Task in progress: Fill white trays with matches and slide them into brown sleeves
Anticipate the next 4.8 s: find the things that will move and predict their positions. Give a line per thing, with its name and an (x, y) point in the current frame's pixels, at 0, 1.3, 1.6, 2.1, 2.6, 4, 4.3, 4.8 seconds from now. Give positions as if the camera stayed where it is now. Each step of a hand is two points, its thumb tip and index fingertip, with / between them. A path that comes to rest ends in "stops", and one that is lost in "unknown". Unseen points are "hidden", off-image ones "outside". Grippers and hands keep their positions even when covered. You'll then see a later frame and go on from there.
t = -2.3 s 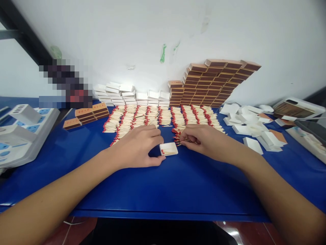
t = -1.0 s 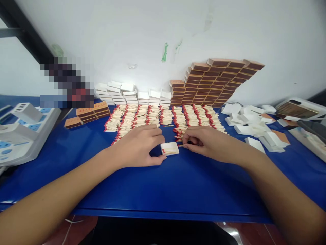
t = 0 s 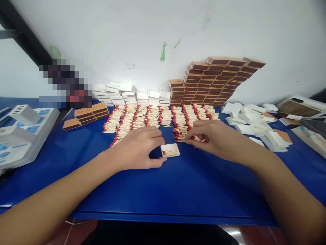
red-tipped match: hidden hidden hidden hidden hidden (184, 145) (183, 147) (194, 169)
right hand: (189, 139)/(185, 143) (184, 140)/(185, 145) (183, 141)/(184, 143) (185, 137)/(186, 139) (186, 138)/(187, 141) (190, 145)/(191, 147) (186, 142)/(189, 146) (194, 165)/(196, 162)

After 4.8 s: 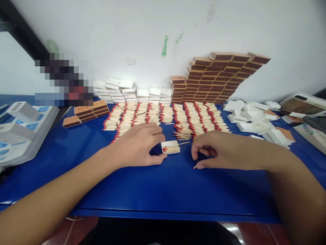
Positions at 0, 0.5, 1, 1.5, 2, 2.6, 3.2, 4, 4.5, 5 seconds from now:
red-tipped match: (184, 143) (182, 145) (182, 141) (171, 143) (170, 145) (170, 147) hidden hidden hidden hidden
right hand: (196, 163)/(197, 160) (183, 145)/(187, 148) (181, 140)/(186, 143) (176, 141)/(178, 143) (176, 141)/(177, 144) (174, 146)/(175, 148) (187, 139)/(183, 142) (184, 138)/(186, 142) stops

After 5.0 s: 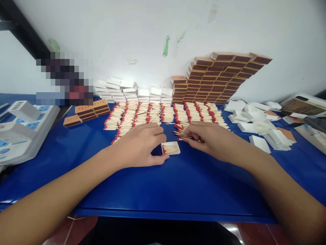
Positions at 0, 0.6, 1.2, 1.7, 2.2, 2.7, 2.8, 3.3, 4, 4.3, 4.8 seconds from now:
red-tipped match: (182, 139) (174, 143) hidden hidden hidden hidden hidden hidden hidden hidden hidden
red-tipped match: hidden hidden hidden hidden (182, 138) (170, 147) hidden hidden hidden hidden hidden
right hand: (186, 139)/(187, 142) (180, 141)/(179, 143) (187, 137)/(189, 142) (186, 136)/(186, 140) (186, 137)/(186, 140) (176, 147)/(176, 150) (178, 145)/(178, 147) (181, 142)/(181, 146) (186, 137)/(188, 141) (187, 138)/(193, 142) (188, 140)/(193, 143)

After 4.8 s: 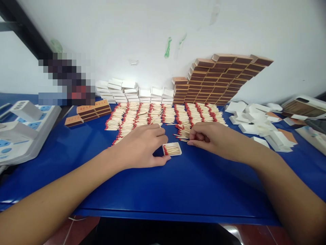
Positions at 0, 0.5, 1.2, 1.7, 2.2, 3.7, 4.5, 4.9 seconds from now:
red-tipped match: (186, 142) (177, 144) hidden hidden hidden hidden hidden hidden
red-tipped match: hidden hidden hidden (181, 139) (173, 146) hidden hidden hidden
red-tipped match: hidden hidden hidden hidden hidden (183, 141) (179, 139) (174, 148)
right hand: (189, 141)/(194, 144) (181, 143)/(185, 146) (185, 138)/(185, 140) (184, 138)/(184, 141) (179, 145)/(181, 148) (191, 140)/(193, 143) (181, 140)/(185, 143) (179, 147)/(181, 147)

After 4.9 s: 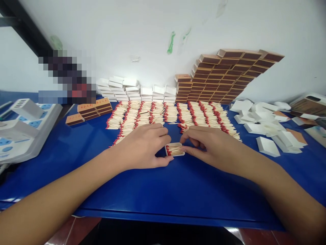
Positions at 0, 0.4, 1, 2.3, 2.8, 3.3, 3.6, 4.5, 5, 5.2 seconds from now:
red-tipped match: hidden hidden hidden (188, 144) (186, 142) (185, 143) (184, 139) (174, 149) hidden hidden
right hand: (182, 146)/(183, 147) (178, 148)/(182, 151) (192, 135)/(193, 139) (192, 136)/(195, 141) (189, 140)/(192, 143) (188, 143)/(194, 146) (186, 140)/(190, 143) (178, 149)/(182, 151) (177, 149)/(183, 152) (188, 136)/(186, 137)

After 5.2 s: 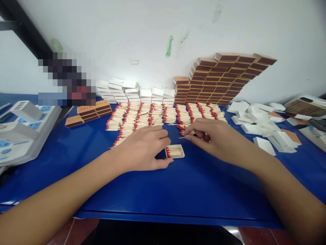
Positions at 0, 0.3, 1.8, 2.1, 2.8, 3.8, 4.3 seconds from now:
red-tipped match: hidden hidden (184, 136) (179, 142) hidden hidden hidden
right hand: (186, 137)/(185, 139) (187, 138)/(191, 142) (186, 135)/(189, 139) (181, 141)/(183, 142) (188, 134)/(186, 137) (186, 136)/(188, 140) (184, 140)/(185, 143)

